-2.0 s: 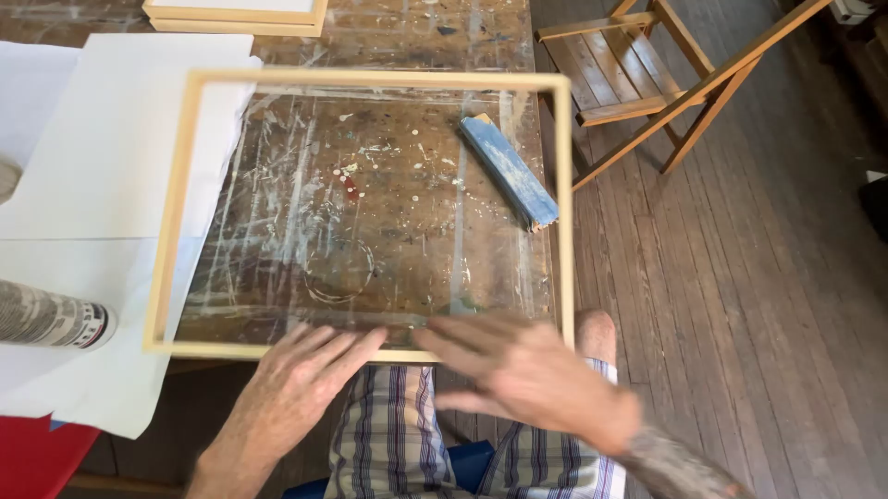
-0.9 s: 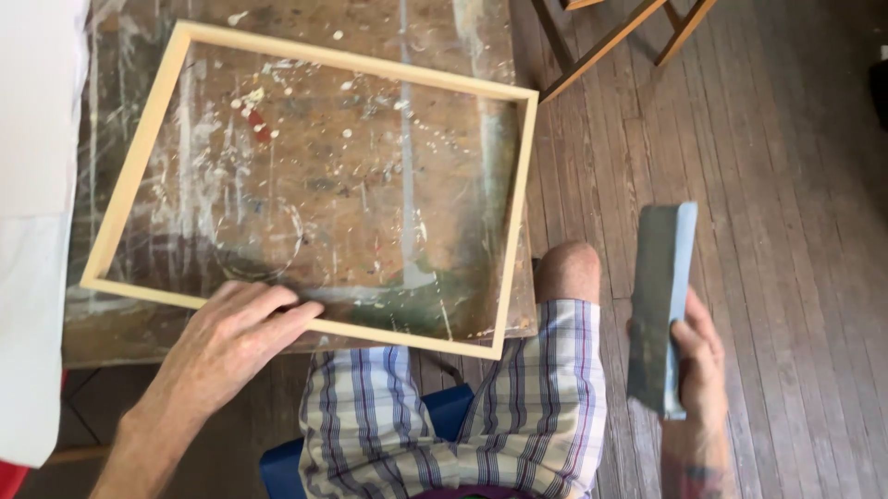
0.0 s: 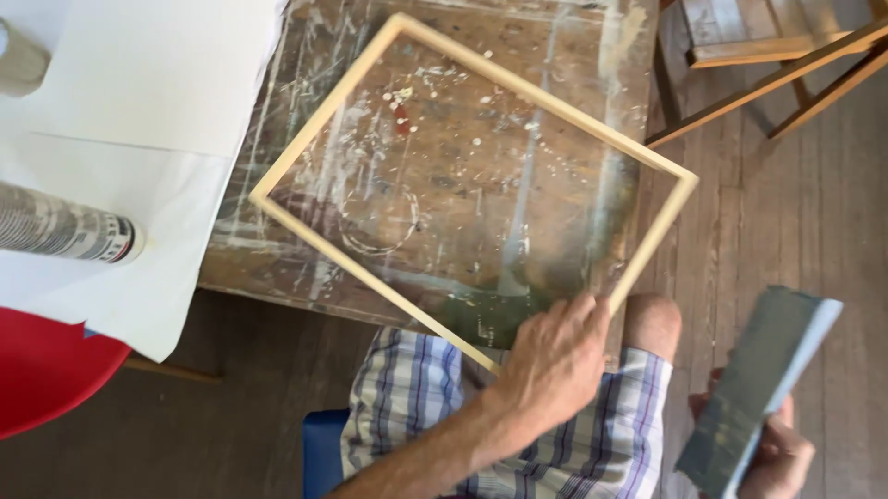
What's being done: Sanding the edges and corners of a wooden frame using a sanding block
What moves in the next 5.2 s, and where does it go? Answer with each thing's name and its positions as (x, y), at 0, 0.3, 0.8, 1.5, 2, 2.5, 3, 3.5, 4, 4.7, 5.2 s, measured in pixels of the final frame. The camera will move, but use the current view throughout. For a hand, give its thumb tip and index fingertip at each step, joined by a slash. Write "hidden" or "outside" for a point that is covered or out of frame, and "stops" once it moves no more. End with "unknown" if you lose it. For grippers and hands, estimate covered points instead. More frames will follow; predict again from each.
light wooden rectangular frame: (475, 194) (497, 193) (421, 177) (440, 189) (439, 199) (430, 199) (416, 202) (412, 197) (412, 196) (418, 187) (423, 184)
blue sanding block: (759, 392) (750, 385) (746, 394) (724, 386) (716, 385) (544, 322) (554, 318) (544, 330) (527, 341) (533, 307) (564, 312)
left hand: (598, 339)/(600, 304) (577, 361)/(582, 338) (384, 355)/(397, 324) (513, 342)/(522, 325) (512, 330)/(541, 330) (488, 327)/(489, 326) (481, 325)/(480, 328) stops
right hand: (769, 423)/(749, 365) (756, 409)/(746, 359) (758, 422)/(745, 372) (732, 425)/(718, 376) (726, 428)/(715, 380) (545, 365)/(538, 320) (559, 358)/(553, 319) (546, 389)/(548, 335) (534, 403)/(526, 353) (528, 360)/(535, 309) (555, 356)/(563, 309)

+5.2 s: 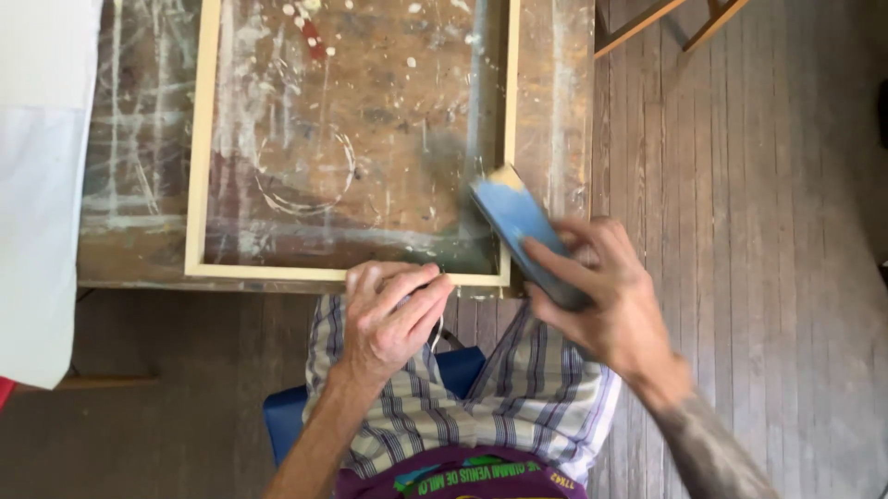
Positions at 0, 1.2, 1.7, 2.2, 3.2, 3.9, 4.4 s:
blue sanding block: (536, 247) (491, 257) (513, 239) (528, 268) (477, 255) (517, 276) (491, 273)
right hand: (527, 294)/(531, 243) (483, 313)/(485, 260) (504, 293)/(505, 236) (526, 326)/(522, 272) (470, 318)/(476, 258) (521, 332)/(514, 284) (488, 322)/(488, 277)

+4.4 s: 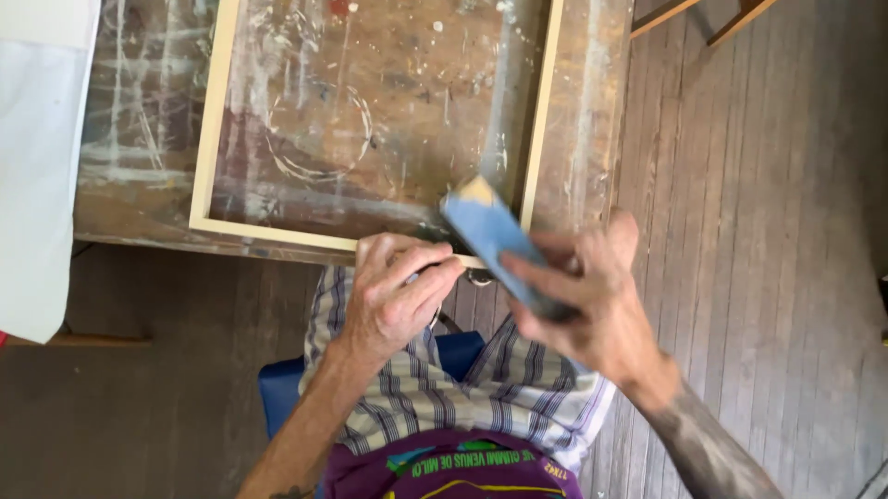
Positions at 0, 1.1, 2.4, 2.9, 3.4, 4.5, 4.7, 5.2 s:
light wooden rectangular frame: (379, 103) (379, 103) (385, 92) (386, 95) (384, 97) (464, 74) (421, 74) (400, 76)
blue sanding block: (511, 258) (513, 239) (550, 274) (515, 273) (713, 343) (774, 359) (764, 347) (685, 303)
left hand: (460, 261)/(459, 262) (462, 262)/(455, 266) (462, 264)/(460, 268) (464, 264)/(463, 264) (475, 276)/(472, 263) (488, 263)/(516, 211) (375, 234)/(382, 220) (508, 254)/(550, 236)
right hand: (504, 308)/(507, 262) (507, 284)/(514, 239) (552, 334)/(551, 279) (512, 328)/(509, 278) (705, 361)/(736, 322) (804, 373)/(775, 318) (815, 358)/(754, 310) (723, 307)/(678, 267)

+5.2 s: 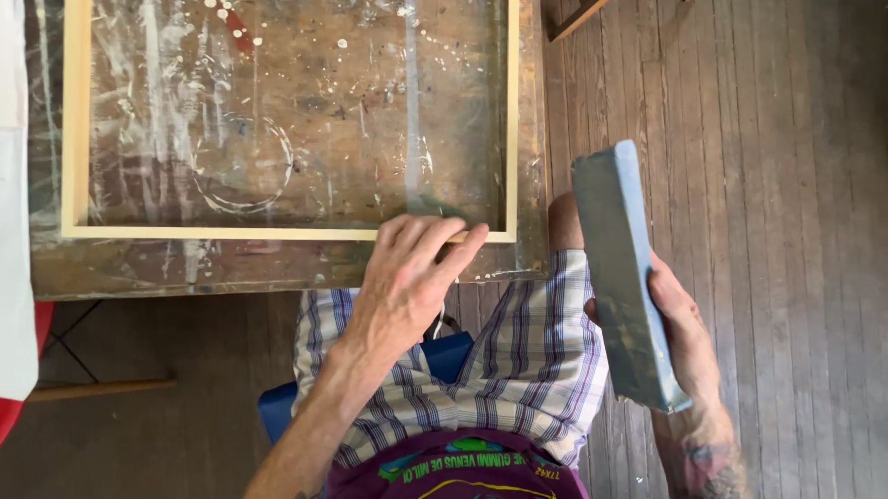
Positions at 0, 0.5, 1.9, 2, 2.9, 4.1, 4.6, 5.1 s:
light wooden rectangular frame: (291, 94) (277, 110) (266, 119) (263, 117) (272, 106) (269, 110) (264, 104) (266, 100)
blue sanding block: (627, 277) (489, 252) (466, 255) (515, 252) (523, 231) (510, 226) (516, 252) (486, 263)
left hand: (444, 251)/(476, 228) (444, 260)/(443, 249) (433, 258)/(428, 257) (439, 259)/(426, 262) stops
right hand: (659, 277)/(621, 240) (490, 300)/(482, 252) (470, 313)/(464, 261) (518, 308)/(521, 254) (519, 274)/(518, 226) (507, 268)/(506, 220) (521, 304)/(520, 256) (490, 317)/(484, 266)

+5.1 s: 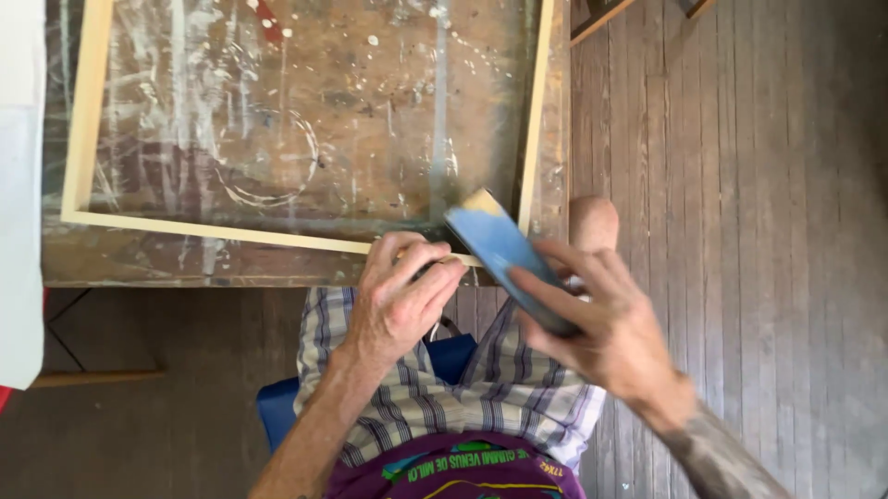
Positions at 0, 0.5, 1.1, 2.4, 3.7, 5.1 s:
light wooden rectangular frame: (308, 97) (313, 100) (306, 99) (314, 91) (398, 93) (375, 117)
blue sanding block: (516, 269) (519, 248) (514, 264) (666, 329) (703, 299) (527, 265)
left hand: (464, 262)/(453, 266) (465, 262)/(457, 265) (462, 264)/(453, 263) (463, 263)/(455, 264) (356, 271)/(359, 245) (473, 265)/(477, 259)
right hand: (517, 322)/(515, 272) (512, 286)/(513, 240) (513, 316)/(511, 258) (656, 364)/(676, 308) (748, 303)/(681, 269) (540, 325)/(535, 277)

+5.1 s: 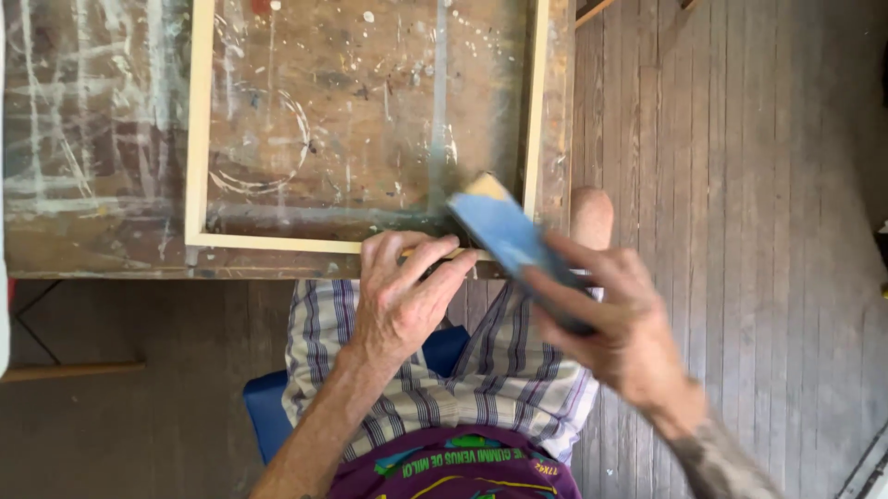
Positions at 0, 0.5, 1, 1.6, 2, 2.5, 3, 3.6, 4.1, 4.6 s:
light wooden rectangular frame: (366, 100) (362, 102) (363, 101) (360, 92) (363, 83) stops
blue sanding block: (524, 258) (504, 245) (507, 231) (504, 244) (554, 239) (515, 261) (501, 238) (509, 250) (519, 225) (560, 221)
right hand: (537, 319)/(534, 270) (507, 304)/(507, 258) (511, 291)/(512, 241) (508, 301)/(507, 258) (559, 292)/(561, 248) (524, 322)/(520, 275) (500, 297)/(501, 252) (508, 314)/(508, 266) (517, 276)/(520, 231) (555, 273)/(556, 237)

